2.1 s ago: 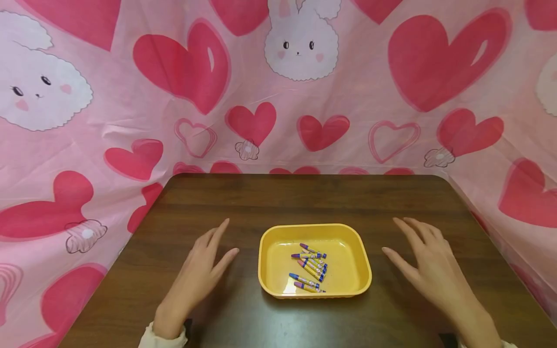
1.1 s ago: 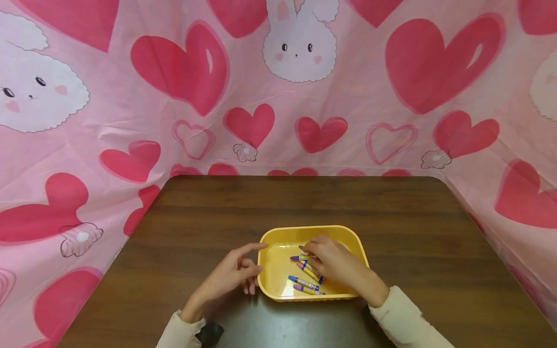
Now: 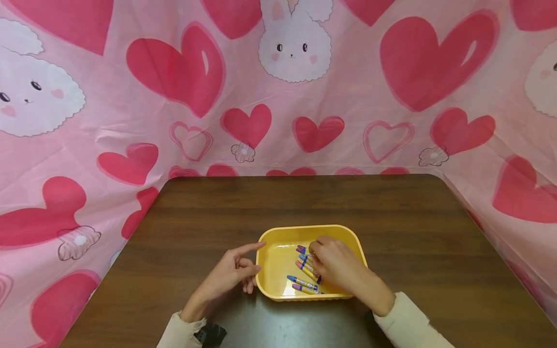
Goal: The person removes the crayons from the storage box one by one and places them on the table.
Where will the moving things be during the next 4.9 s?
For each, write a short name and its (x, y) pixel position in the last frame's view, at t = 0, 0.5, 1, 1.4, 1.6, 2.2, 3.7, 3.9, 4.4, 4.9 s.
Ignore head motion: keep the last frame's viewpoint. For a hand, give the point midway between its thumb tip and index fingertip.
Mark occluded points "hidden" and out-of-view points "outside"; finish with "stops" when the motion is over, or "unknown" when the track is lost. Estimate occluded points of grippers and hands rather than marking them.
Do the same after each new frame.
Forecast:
dark purple crayon: (309, 254) (332, 247) (369, 241) (397, 246) (414, 255) (424, 271) stops
right hand: (313, 259) (336, 251) (373, 245) (403, 252) (419, 260) (429, 276) (335, 243) (321, 245) (313, 257) (318, 257)

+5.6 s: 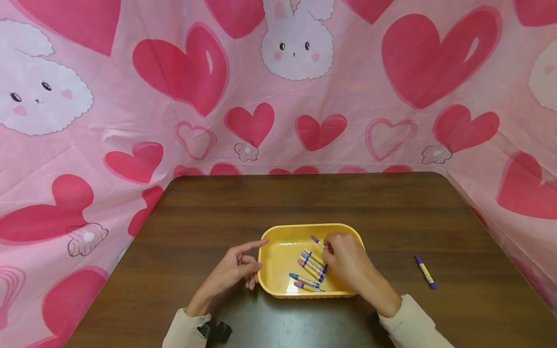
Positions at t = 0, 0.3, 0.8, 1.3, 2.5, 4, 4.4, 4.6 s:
dark purple crayon: (426, 272) (426, 272) hidden hidden (421, 269) (395, 274) stops
magenta crayon: (324, 246) (339, 244) (383, 249) (393, 265) (390, 275) stops
right hand: (327, 253) (344, 249) (386, 254) (398, 271) (425, 276) (385, 252) (355, 239) (338, 239)

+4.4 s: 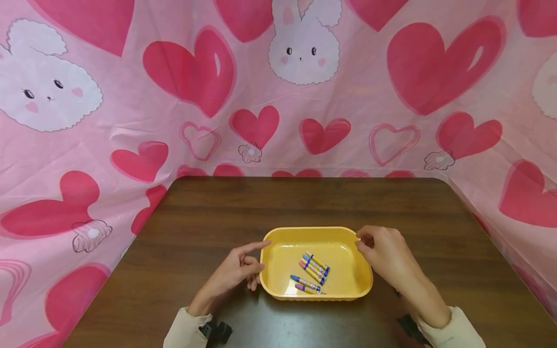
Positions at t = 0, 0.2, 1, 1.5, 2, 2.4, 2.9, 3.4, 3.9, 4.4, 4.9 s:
pale pink crayon: (318, 261) (318, 261) (318, 261) (317, 261) (319, 257) (329, 253) (352, 254) (388, 257) (405, 267) (401, 275) (399, 276)
right hand: (359, 242) (341, 242) (322, 266) (322, 268) (323, 265) (336, 262) (359, 262) (394, 267) (413, 276) (406, 283) (405, 283)

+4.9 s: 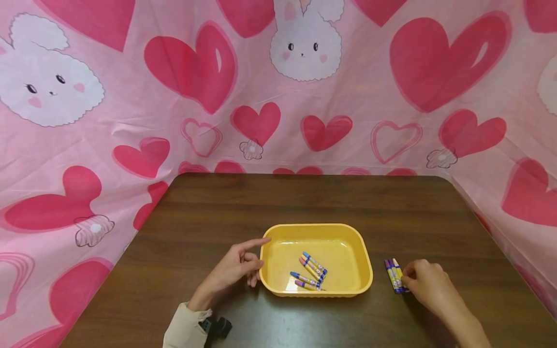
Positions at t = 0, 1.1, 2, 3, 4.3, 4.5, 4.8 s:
light blue crayon: (315, 263) (315, 263) (315, 263) (312, 262) (316, 258) (318, 255) (325, 254)
right hand: (406, 280) (386, 252) (340, 249) (318, 269) (323, 267) (325, 265) (332, 265)

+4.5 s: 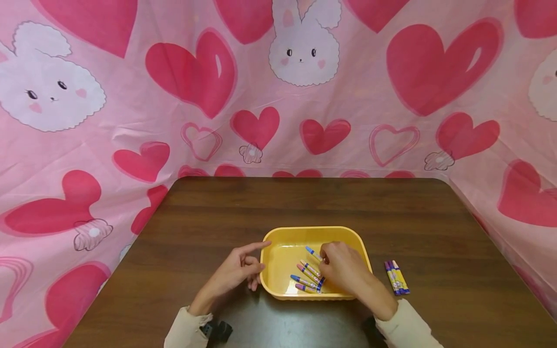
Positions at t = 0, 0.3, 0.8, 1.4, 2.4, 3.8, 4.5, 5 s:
light blue crayon: (318, 257) (325, 256) (343, 254) (378, 252) (404, 275) stops
right hand: (325, 267) (332, 266) (350, 263) (385, 264) (411, 283) (401, 266) (367, 257) (336, 258)

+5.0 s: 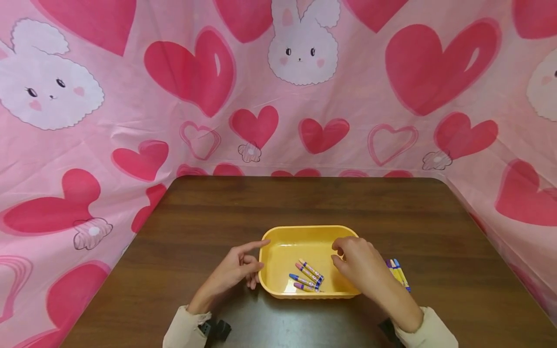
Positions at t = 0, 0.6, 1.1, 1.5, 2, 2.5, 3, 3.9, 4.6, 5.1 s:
cream crayon: (312, 269) (312, 269) (309, 270) (310, 270) (313, 265) (322, 261) (340, 256) (383, 255) (409, 263) (408, 273)
right hand: (334, 256) (315, 274) (314, 275) (315, 276) (318, 271) (328, 269) (344, 264) (386, 262) (414, 271) (414, 279)

